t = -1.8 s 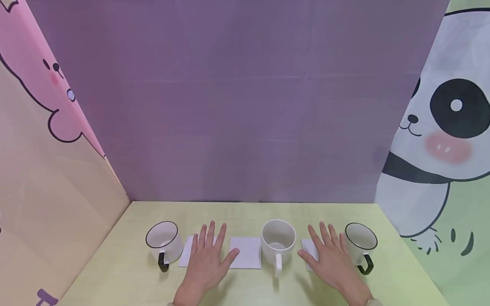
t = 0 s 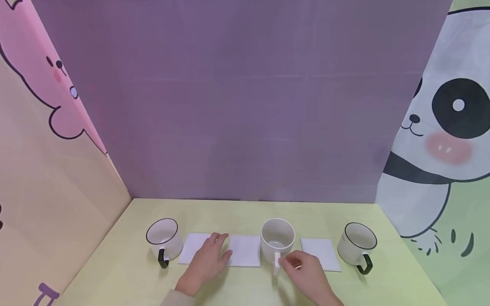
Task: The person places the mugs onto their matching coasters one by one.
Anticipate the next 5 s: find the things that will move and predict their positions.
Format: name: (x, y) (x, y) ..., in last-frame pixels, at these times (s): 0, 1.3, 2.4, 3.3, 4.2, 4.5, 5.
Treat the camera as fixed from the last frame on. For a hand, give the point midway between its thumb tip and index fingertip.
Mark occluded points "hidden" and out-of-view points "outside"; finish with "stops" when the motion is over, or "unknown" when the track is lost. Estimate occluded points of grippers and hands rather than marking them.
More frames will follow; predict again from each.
all-white mug: (277, 240) (278, 240) (277, 239) (276, 238) (273, 232) stops
right hand: (273, 258) (266, 260) (265, 254) (264, 252) (261, 249) stops

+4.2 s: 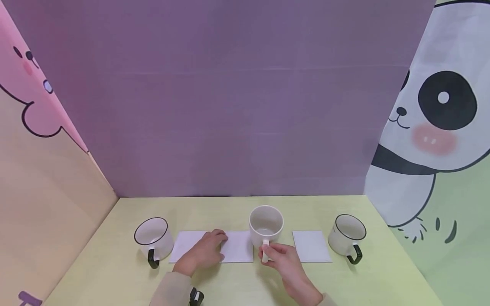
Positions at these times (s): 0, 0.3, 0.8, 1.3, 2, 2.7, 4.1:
all-white mug: (266, 228) (266, 227) (264, 225) (260, 223) (253, 220) (246, 222) (236, 229)
right hand: (253, 245) (253, 244) (251, 242) (247, 240) (240, 236) (233, 235) (225, 247)

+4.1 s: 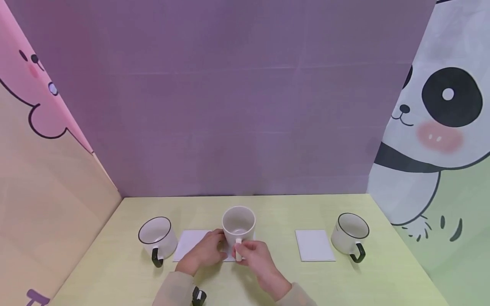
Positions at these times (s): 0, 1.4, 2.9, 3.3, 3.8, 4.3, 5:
right hand: (228, 245) (241, 249) (280, 227) (294, 228) (312, 232) (333, 233) (353, 243)

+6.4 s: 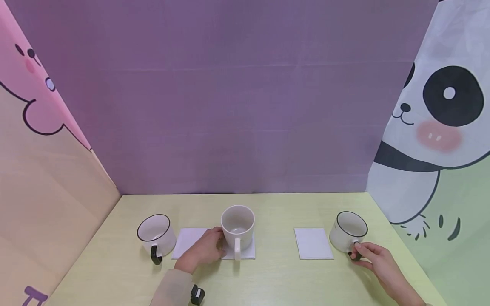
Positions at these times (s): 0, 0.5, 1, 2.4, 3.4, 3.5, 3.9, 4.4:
left hand: (220, 242) (220, 243) (217, 239) (218, 210) (254, 217) (257, 218) (271, 222) (280, 223)

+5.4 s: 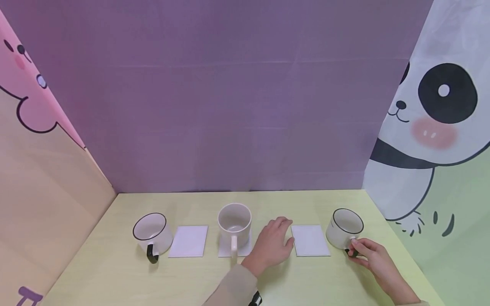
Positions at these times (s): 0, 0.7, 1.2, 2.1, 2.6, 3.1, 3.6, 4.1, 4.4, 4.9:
white mug with black rim and handle: (345, 229) (346, 228) (346, 229) (344, 228) (343, 226) (342, 225) (341, 222) (340, 215) (338, 213) (330, 213)
left hand: (284, 227) (288, 234) (287, 239) (287, 242) stops
right hand: (340, 240) (340, 240) (340, 240) (337, 239) (337, 236) (336, 231) (336, 229) (335, 226) (333, 224) (325, 224)

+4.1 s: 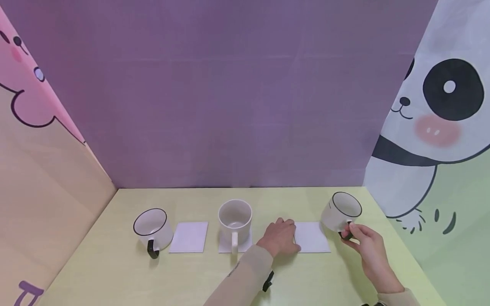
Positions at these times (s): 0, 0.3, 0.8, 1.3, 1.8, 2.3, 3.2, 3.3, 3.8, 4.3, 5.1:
white mug with black rim and handle: (341, 212) (339, 210) (331, 210) (325, 212) (319, 216) (316, 219) (315, 223) stops
right hand: (336, 223) (334, 221) (326, 221) (320, 222) (316, 224) (312, 226) (308, 235) (308, 235) stops

